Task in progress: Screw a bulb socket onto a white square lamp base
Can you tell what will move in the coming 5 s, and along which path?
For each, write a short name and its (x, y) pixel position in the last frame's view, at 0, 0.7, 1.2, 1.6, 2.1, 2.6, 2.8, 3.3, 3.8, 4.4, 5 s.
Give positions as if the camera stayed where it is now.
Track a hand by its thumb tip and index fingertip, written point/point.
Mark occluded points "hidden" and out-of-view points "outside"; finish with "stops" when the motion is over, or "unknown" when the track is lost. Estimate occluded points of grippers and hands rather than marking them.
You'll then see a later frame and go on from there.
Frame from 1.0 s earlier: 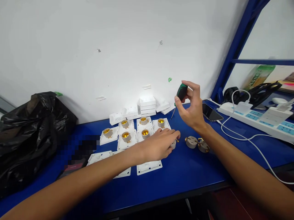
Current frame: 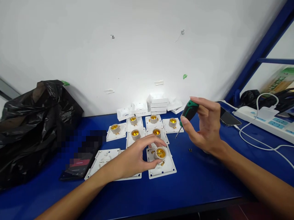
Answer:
green and black screwdriver: (187, 114) (189, 114) (188, 115) (187, 115) (188, 115) (187, 116) (187, 115) (187, 116) (180, 127) (169, 133) (170, 137)
bulb socket with brass insert: (160, 154) (161, 160) (163, 164) (166, 167) (162, 152) (162, 156) stops
white square lamp base: (162, 163) (164, 166) (166, 171) (166, 172) (164, 162) stops
left hand: (161, 161)/(166, 148) (160, 169)/(170, 158) (163, 173)/(168, 161) (163, 176)/(165, 167) (164, 160)/(163, 149) (165, 163)/(166, 153) (165, 162)/(166, 150) (164, 165)/(167, 152) (165, 167)/(168, 155) (166, 167)/(169, 150) (165, 167)/(169, 149)
right hand: (181, 120)/(194, 99) (181, 122)/(197, 99) (181, 121)/(194, 100) (181, 122)/(193, 100) (181, 121)/(194, 100) (181, 122)/(192, 101) (181, 121)/(192, 100) (180, 122)/(193, 101) (174, 133)/(184, 112) (166, 139)/(164, 125) (167, 143)/(161, 133)

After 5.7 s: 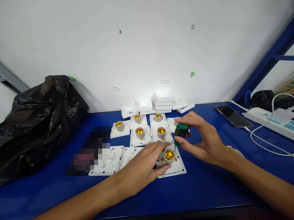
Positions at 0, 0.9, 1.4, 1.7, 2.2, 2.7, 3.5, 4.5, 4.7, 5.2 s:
green and black screwdriver: (181, 133) (189, 124) (190, 122) (196, 120) (194, 123) (194, 125) (195, 126) (184, 133) stops
small dark screw: (196, 151) (196, 151) (191, 152) (174, 155) (165, 153) (165, 152) (168, 152) hidden hidden hidden
left hand: (171, 167)/(174, 147) (170, 167)/(174, 149) (172, 169)/(175, 151) (173, 165)/(174, 150) (166, 154)/(170, 156) (165, 152)/(167, 157) (171, 167)/(174, 149) stops
right hand: (176, 138)/(174, 122) (184, 124)/(177, 113) (184, 123)/(180, 110) (193, 118)/(198, 100) (194, 121)/(203, 101) (194, 127)/(203, 106) (192, 126)/(201, 109) (179, 140)/(186, 120) (179, 139)/(183, 120) (179, 140)/(183, 119)

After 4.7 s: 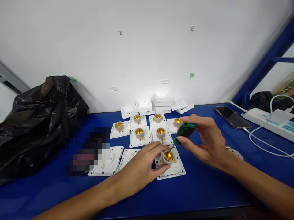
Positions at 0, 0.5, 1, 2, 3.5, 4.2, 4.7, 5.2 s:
green and black screwdriver: (183, 134) (183, 134) (182, 134) (176, 134) (173, 137) (176, 140) stops
bulb socket with brass insert: (169, 158) (168, 157) (168, 157) (168, 157) (168, 157) (171, 163) stops
left hand: (169, 166)/(173, 151) (170, 166)/(172, 151) (170, 167)/(172, 152) (170, 166)/(173, 150) (171, 166)/(173, 151) (172, 174)/(173, 159) stops
right hand: (178, 139)/(182, 121) (178, 140)/(181, 120) (177, 142)/(179, 121) (174, 144)/(169, 121) (172, 150)/(167, 125) (173, 153)/(169, 126) (174, 152)/(165, 127) (175, 151)/(169, 128)

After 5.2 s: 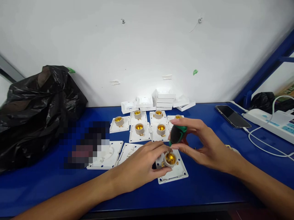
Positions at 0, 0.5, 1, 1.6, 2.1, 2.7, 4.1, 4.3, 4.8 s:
left hand: (171, 170)/(174, 154) (172, 170)/(176, 152) (171, 171)/(175, 155) (172, 170)/(175, 153) (172, 170)/(171, 159) stops

